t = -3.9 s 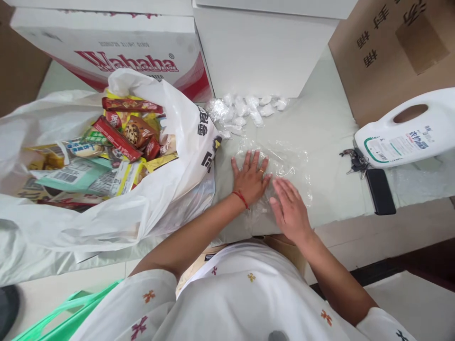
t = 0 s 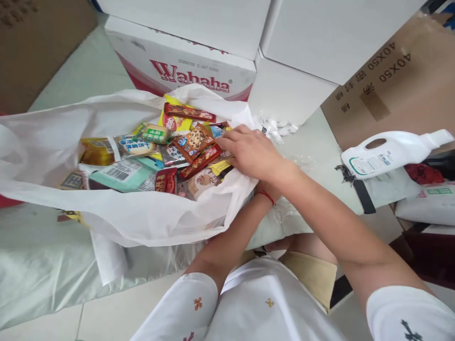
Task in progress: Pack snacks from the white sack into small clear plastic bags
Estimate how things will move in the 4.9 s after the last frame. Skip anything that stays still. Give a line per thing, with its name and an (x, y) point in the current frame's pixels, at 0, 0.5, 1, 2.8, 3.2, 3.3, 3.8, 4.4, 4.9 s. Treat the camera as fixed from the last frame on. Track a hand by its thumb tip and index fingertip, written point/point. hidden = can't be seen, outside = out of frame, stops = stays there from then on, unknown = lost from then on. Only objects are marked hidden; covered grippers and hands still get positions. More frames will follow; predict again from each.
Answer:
clear plastic wrap sheet: (290, 204) (290, 204) (290, 204) (290, 204) (290, 204) (290, 204) (290, 204) (318, 188) (342, 193)
long red snack bar: (200, 161) (196, 167) (278, 149) (149, 180) stops
brown and white snack packet: (173, 154) hidden hidden hidden (189, 131) (241, 110) (301, 183) (296, 181) (295, 186)
right hand: (235, 152)/(227, 150) (213, 155)/(211, 159) (278, 167)/(278, 147) (155, 151)/(162, 150) (184, 135)/(191, 125) (238, 127)/(244, 108) (302, 178)/(301, 182) (275, 220)/(270, 218) (325, 213)/(321, 214)

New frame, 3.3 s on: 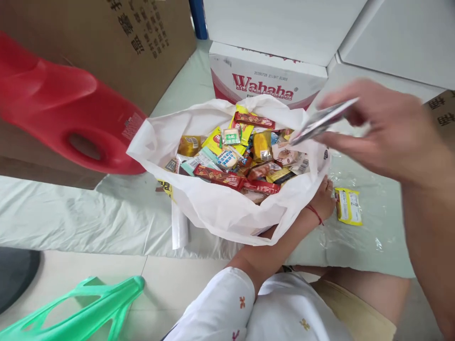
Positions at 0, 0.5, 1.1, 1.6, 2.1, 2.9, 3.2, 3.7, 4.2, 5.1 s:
clear plastic wrap sheet: (354, 218) (354, 218) (403, 224) (454, 243) (436, 222) outside (429, 204) (416, 207) (398, 211) (420, 220)
yellow snack packet: (348, 207) (348, 207) (348, 207) (353, 215) (341, 209) (352, 217) (343, 210) (330, 200) (329, 202) (341, 208)
brown and white snack packet: (323, 121) (361, 207) (353, 202) (352, 209) (359, 207) (363, 208) (353, 207) (348, 202) (350, 205) (348, 206)
left hand: (338, 197)/(331, 181) (336, 194)/(333, 180) (328, 180)/(316, 164) (326, 185)/(322, 182) (343, 176)/(340, 170) (359, 210)/(364, 213) (348, 203)/(354, 210) (329, 184)/(333, 172) (310, 178)/(309, 177) (340, 217)/(355, 216)
right hand: (315, 137)/(325, 118) (365, 202)/(361, 206) (320, 240)/(313, 236) (396, 256)/(386, 254) (380, 227)/(375, 228) (376, 195)/(376, 199) (354, 213)/(344, 208) (350, 210)/(337, 206) (353, 214)/(341, 214) (401, 231)/(386, 224)

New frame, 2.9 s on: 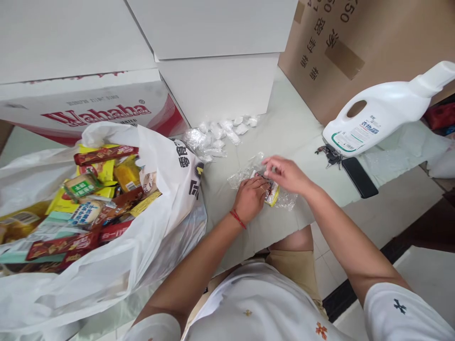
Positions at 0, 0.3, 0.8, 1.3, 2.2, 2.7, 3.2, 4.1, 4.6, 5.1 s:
clear plastic wrap sheet: (264, 185) (249, 186) (251, 188) (248, 195) (268, 195) (272, 198) (257, 205) (223, 217) (226, 221) (224, 226)
yellow snack packet: (272, 195) (264, 193) (250, 188) (249, 191) (263, 190) (263, 191) (262, 191) (247, 196) stops
brown and white snack packet: (266, 188) (253, 193) (252, 188) (254, 191) (255, 191) (256, 192) (256, 193) (246, 199) stops
left hand: (265, 190)/(272, 190) (250, 191)/(255, 194) (227, 182)/(225, 168) (212, 182)/(208, 182) (255, 204)/(266, 196) (254, 204)/(266, 196) (254, 204)/(267, 196) (219, 220)/(218, 225) (216, 208)/(219, 206) (211, 229)/(200, 212)
right hand: (266, 173)/(269, 176) (259, 197)/(253, 195) (255, 196)/(250, 195) (258, 197)/(255, 200) (304, 191)/(297, 187) (294, 175)/(297, 179) (278, 182)/(283, 186) (249, 200)/(243, 192) stops

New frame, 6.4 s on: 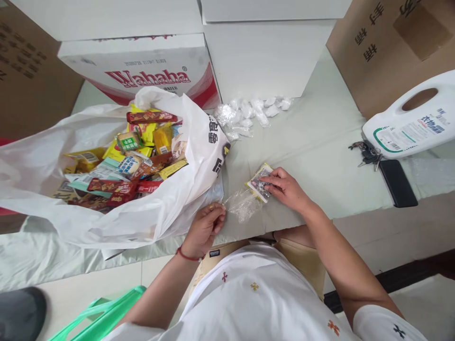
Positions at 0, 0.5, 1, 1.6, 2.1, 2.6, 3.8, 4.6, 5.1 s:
clear plastic wrap sheet: (250, 195) (253, 194) (265, 184) (265, 176) (272, 171) (263, 180) (314, 99) (314, 99) (320, 110)
yellow snack packet: (261, 182) (260, 183) (266, 177) (270, 174) (272, 170) (264, 180) (315, 98) (315, 98) (321, 110)
brown and white snack packet: (262, 183) (261, 184) (266, 181) (268, 176) (272, 172) (249, 175) hidden hidden hidden
folded clear plastic wrap: hidden hidden hidden hidden hidden hidden hidden (260, 179) (247, 176)
left hand: (226, 209)/(220, 216) (237, 208)/(251, 208) (270, 171)/(271, 161) (257, 173)/(259, 164) (273, 180)/(269, 165) (268, 174)/(267, 170) (256, 169)/(258, 173) (256, 172)/(259, 173) (245, 167)/(255, 174)
right hand: (267, 187)/(258, 180) (267, 187)/(257, 181) (272, 187)/(264, 187) (277, 192)/(264, 178) (294, 182)/(287, 173) (272, 178)/(260, 176) unknown

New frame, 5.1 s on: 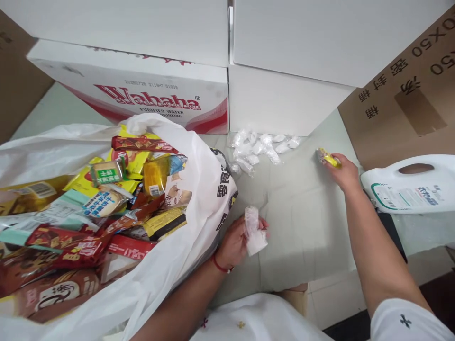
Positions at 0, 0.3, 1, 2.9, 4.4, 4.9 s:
clear plastic wrap sheet: (327, 158) (329, 148) (335, 118) stops
yellow snack packet: (328, 158) (331, 147) (336, 118) stops
folded clear plastic wrap: (254, 231) (250, 223) (283, 215) (272, 222) (268, 217) (267, 227)
left hand: (253, 221)/(262, 226) (247, 214)/(263, 217) (253, 228)/(244, 225) (249, 193)/(246, 202) (261, 217)/(258, 220) (271, 234)/(263, 228)

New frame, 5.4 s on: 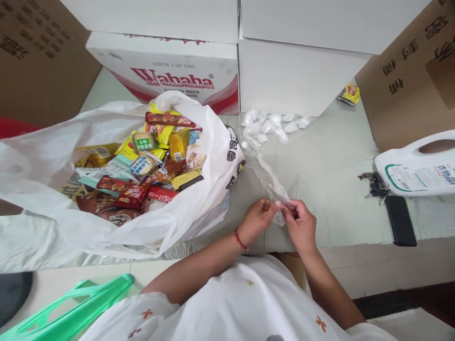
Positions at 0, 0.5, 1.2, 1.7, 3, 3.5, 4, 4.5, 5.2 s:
folded clear plastic wrap: (274, 188) (275, 197) (275, 201) (267, 199) (282, 200) (274, 199) (265, 201) (272, 207) (276, 190)
left hand: (277, 199)/(273, 209) (262, 199)/(265, 210) (269, 204)/(267, 213) (258, 209)/(254, 217) (272, 182)/(277, 184) (258, 182)/(266, 182) (254, 181)/(266, 180) (257, 183)/(268, 186) (247, 178)/(258, 179)
right hand: (282, 205)/(284, 206) (287, 206)/(286, 208) (293, 208)/(292, 213) (306, 204)/(300, 204) (297, 186)/(285, 186) (290, 183)/(290, 185) (283, 186)/(284, 189) (281, 183)/(282, 187) (318, 176)/(318, 183)

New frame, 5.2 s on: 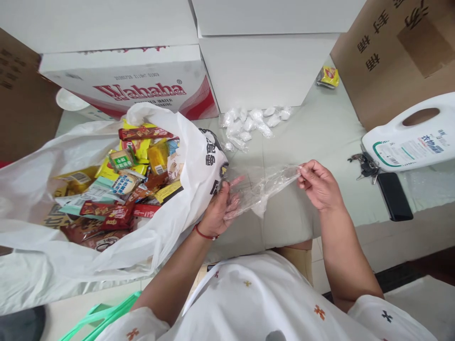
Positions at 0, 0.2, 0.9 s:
folded clear plastic wrap: (263, 188) (264, 185) (263, 170)
left hand: (230, 180)/(245, 179) (231, 174)/(246, 172) (257, 178)/(253, 178)
right hand: (302, 167)/(305, 173) (326, 163)/(287, 165) (290, 163)/(293, 172)

